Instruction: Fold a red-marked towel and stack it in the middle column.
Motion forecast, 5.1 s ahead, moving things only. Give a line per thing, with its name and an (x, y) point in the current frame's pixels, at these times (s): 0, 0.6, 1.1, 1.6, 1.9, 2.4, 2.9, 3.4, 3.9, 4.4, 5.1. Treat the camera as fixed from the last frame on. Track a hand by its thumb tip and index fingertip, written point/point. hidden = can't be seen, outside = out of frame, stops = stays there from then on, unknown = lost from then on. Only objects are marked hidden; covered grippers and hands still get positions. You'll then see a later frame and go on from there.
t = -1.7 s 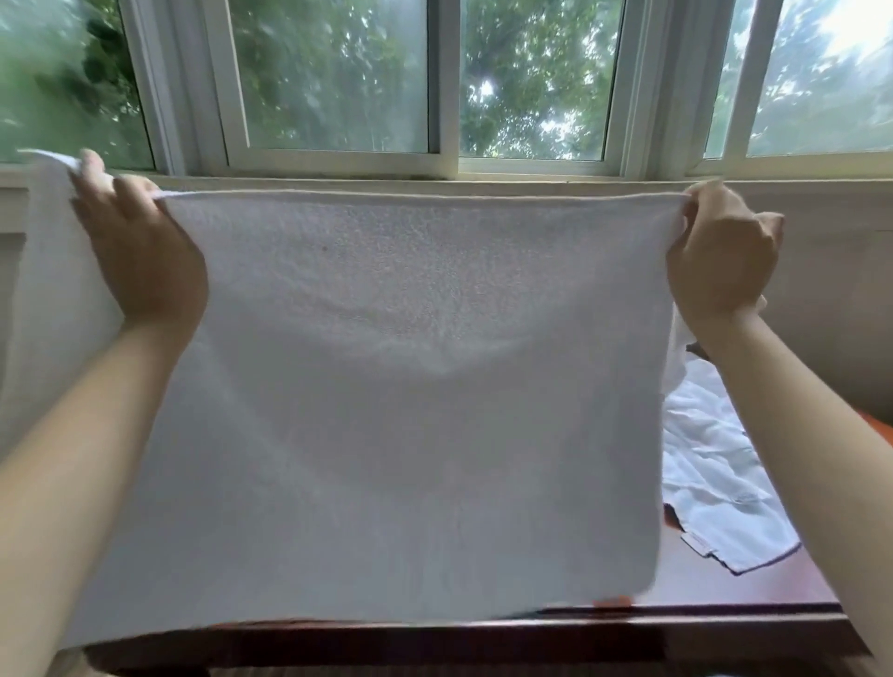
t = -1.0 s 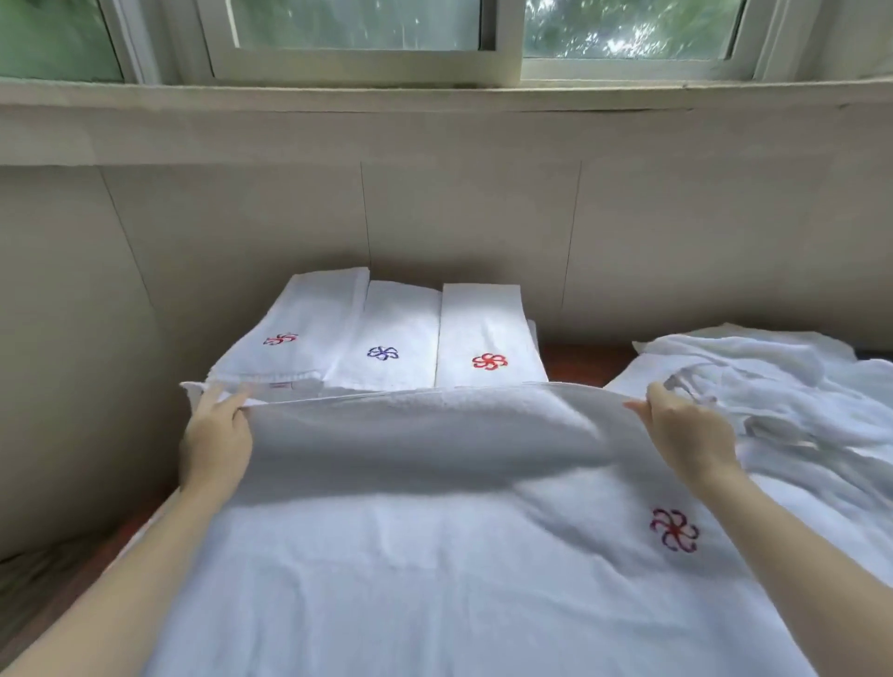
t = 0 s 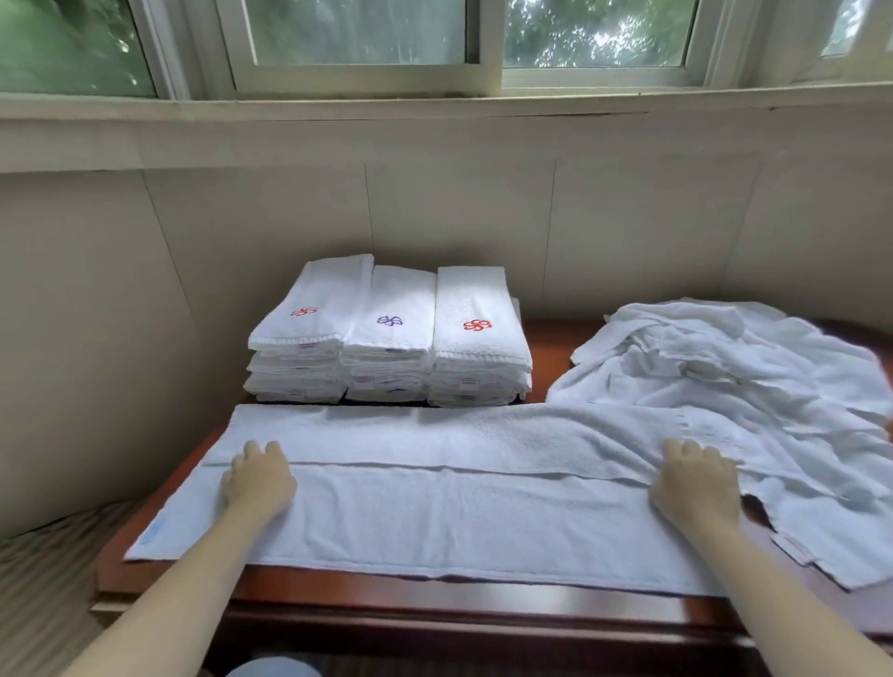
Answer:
white towel with red flower emblem: (453, 489) (447, 489) (457, 495) (447, 497) (447, 503) (454, 507) (461, 502) (463, 504) (450, 495) (452, 500) (461, 464)
left hand: (273, 466)/(271, 447) (428, 452)/(435, 447) (413, 466)/(431, 476) (436, 467)/(411, 435) (432, 483)/(405, 452) (230, 457)/(191, 451) (204, 465)/(174, 449) (231, 451)/(238, 451) (423, 547)/(432, 489) (469, 566)/(465, 539) (265, 445)/(281, 441)
right hand: (681, 488)/(681, 488) (633, 486)/(620, 470) (634, 483)/(630, 489) (527, 468)/(533, 437) (479, 448)/(486, 416) (401, 471)/(408, 462) (436, 499)/(430, 498) (393, 484)/(392, 443) (484, 510)/(472, 472) (497, 586)/(494, 541) (533, 449)/(524, 447)

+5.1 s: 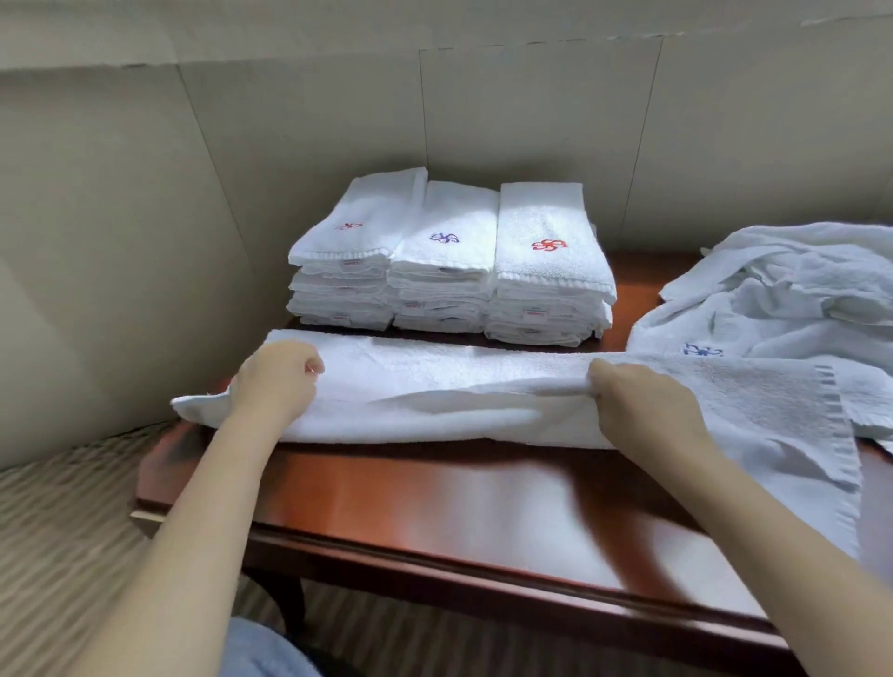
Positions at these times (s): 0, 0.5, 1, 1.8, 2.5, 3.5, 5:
white towel with red flower emblem: (523, 402) (519, 394) (502, 382) (524, 398) (508, 394) (517, 414) (563, 414)
left hand: (302, 364)/(320, 362) (318, 341)/(325, 340) (368, 366)/(355, 348) (526, 374)/(519, 356) (487, 354)/(475, 355) (497, 365)/(498, 371) (287, 361)/(288, 368)
right hand: (617, 391)/(606, 387) (587, 371)/(573, 365) (600, 343)/(601, 343) (733, 388)/(731, 361) (806, 377)/(845, 365) (867, 398)/(875, 418) (520, 373)/(511, 361)

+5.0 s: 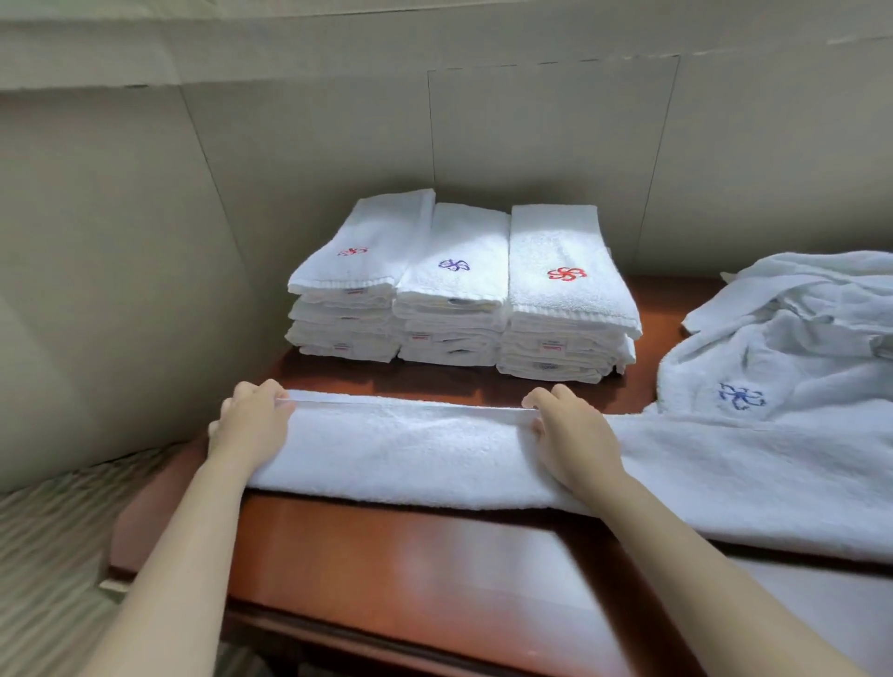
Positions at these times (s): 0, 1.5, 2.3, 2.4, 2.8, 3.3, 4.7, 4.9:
white towel with red flower emblem: (586, 463) (711, 484) (712, 473) (701, 470) (593, 456) (619, 474) (660, 469) (714, 489)
left hand: (284, 399)/(284, 406) (567, 392)/(577, 386) (585, 434)/(571, 458) (575, 435)/(562, 439) (460, 421)/(436, 419) (511, 415)/(465, 425) (560, 358)/(566, 375) (612, 332)/(639, 370)
right hand: (538, 416)/(527, 401) (602, 379)/(571, 405) (750, 457)/(760, 457) (749, 456)/(760, 457) (700, 431)/(702, 427) (780, 485)/(784, 478) (593, 448)/(614, 378) (542, 456)/(625, 341)

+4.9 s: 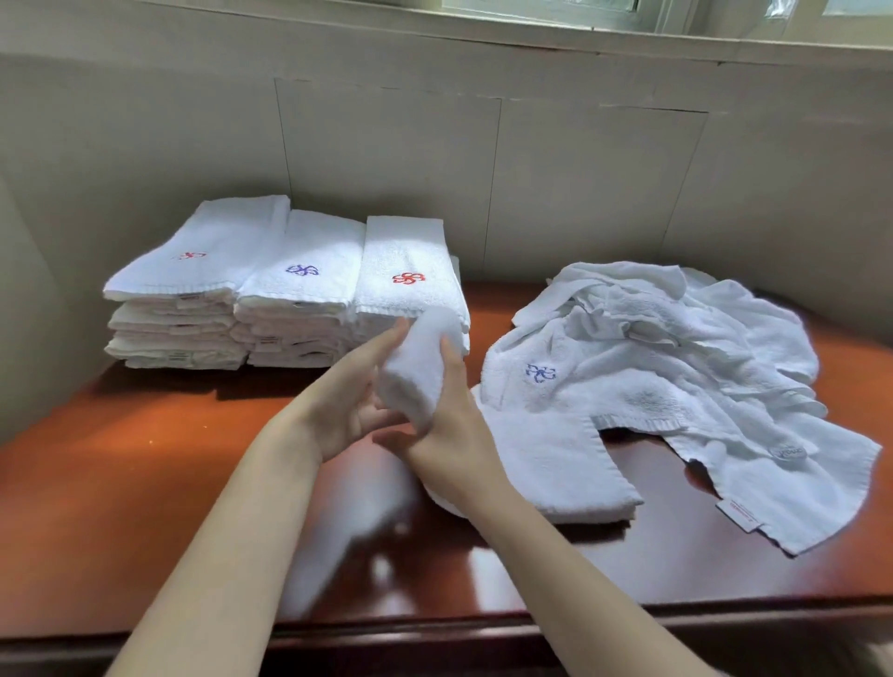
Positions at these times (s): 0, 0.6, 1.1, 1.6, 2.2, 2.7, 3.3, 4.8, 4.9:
white towel with red flower emblem: (495, 440) (444, 414) (443, 464) (439, 466) (446, 463) (429, 465) (430, 468) (463, 516) (455, 510)
left hand: (411, 320)/(443, 353) (398, 416)/(417, 411) (361, 482)/(355, 456) (372, 454)/(352, 486) (353, 463)/(320, 469) (300, 458)/(317, 459) (376, 445)/(365, 392) (410, 504)/(432, 494) (423, 475)/(448, 453)
right hand: (366, 434)/(435, 330) (548, 313)/(527, 313) (566, 410)/(588, 390) (551, 403)/(576, 388) (560, 408)/(568, 411) (542, 389)/(548, 398) (455, 409)/(462, 363) (520, 333)/(528, 344) (506, 310)/(510, 319)

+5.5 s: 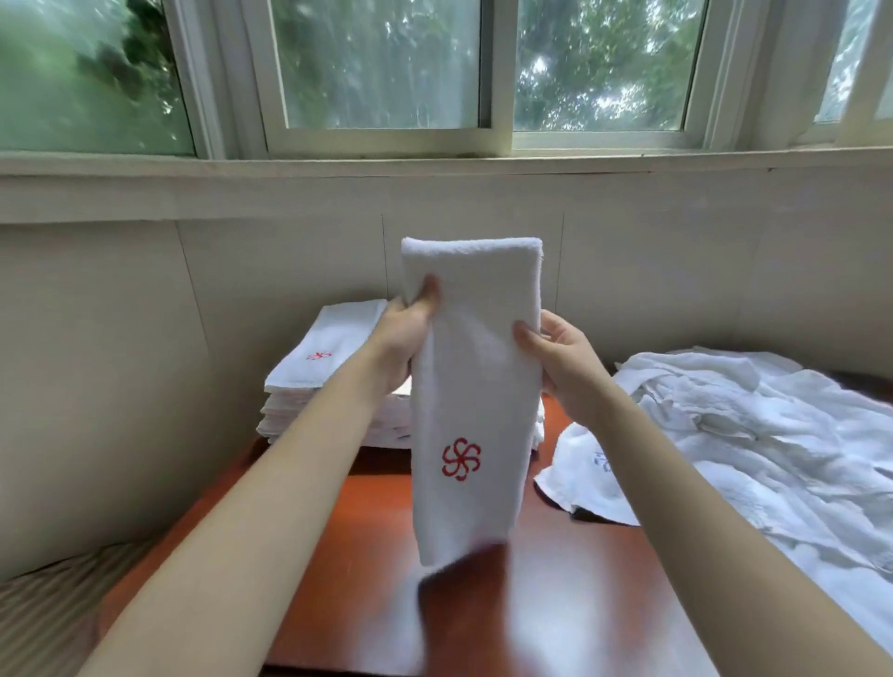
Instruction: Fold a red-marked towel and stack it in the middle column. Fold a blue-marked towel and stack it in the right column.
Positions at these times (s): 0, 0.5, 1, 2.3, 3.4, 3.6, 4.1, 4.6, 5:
white towel with red flower emblem: (474, 398) (420, 312) (415, 355) (409, 341) stops
white towel with blue flower emblem: (621, 440) (621, 440) (621, 440) (621, 440) (621, 440) (643, 439) (661, 472) (651, 501) (638, 488)
left hand: (437, 271)/(455, 291) (397, 197)/(391, 207) (396, 324)/(387, 316) (366, 371)/(370, 380) (566, 495)/(581, 483) (584, 499)/(593, 491) (589, 535)/(585, 529) (523, 499)/(520, 496) (636, 569)/(642, 539)
right hand: (511, 322)/(501, 318) (448, 237)/(445, 244) (432, 333)/(433, 329) (435, 383)/(432, 385) (638, 502)/(627, 491) (639, 504)/(636, 498) (639, 583)/(639, 565) (695, 543)/(687, 543) (716, 560)/(703, 544)

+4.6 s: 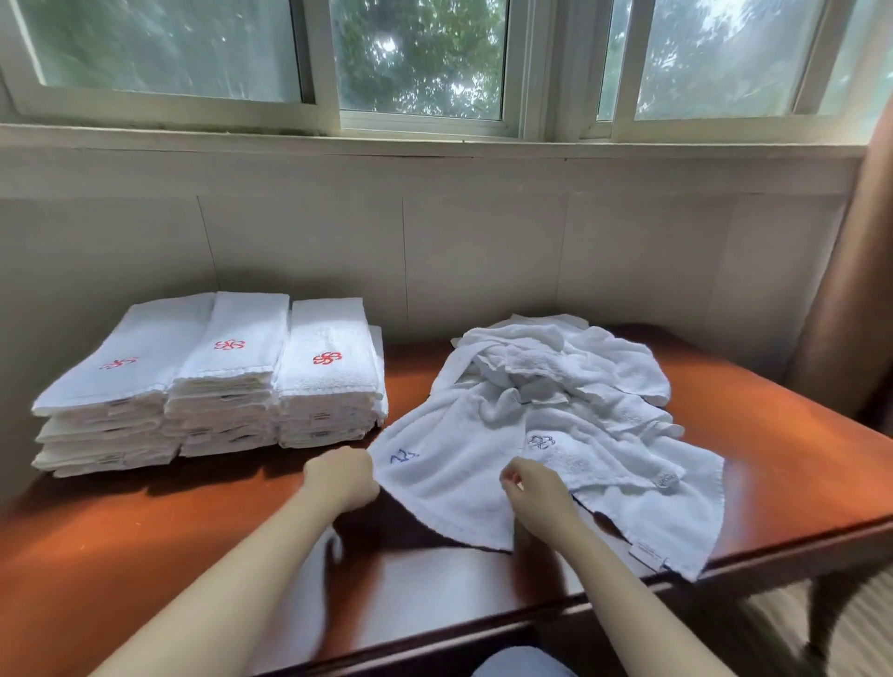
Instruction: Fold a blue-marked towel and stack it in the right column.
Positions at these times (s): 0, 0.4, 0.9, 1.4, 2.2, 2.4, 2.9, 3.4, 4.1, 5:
white towel with blue flower emblem: (458, 454) (442, 448) (431, 460) (347, 514) (363, 536) (330, 558) (312, 583) (349, 566) (346, 545) (350, 535)
left hand: (356, 476)/(357, 474) (461, 516)/(469, 488) (416, 509)/(416, 508) (281, 524)/(285, 526) (282, 554)/(283, 508) (216, 537)/(221, 504) (173, 517)/(205, 471) (126, 533)/(129, 514) outside outside
right hand: (504, 482)/(498, 483) (523, 492)/(516, 481) (517, 467)/(511, 455) (510, 468)/(511, 457) (419, 600)/(457, 593) (429, 546)/(427, 525) (438, 479)/(399, 429) (472, 378)/(462, 372) (487, 369)/(481, 348) (495, 464)/(495, 462)

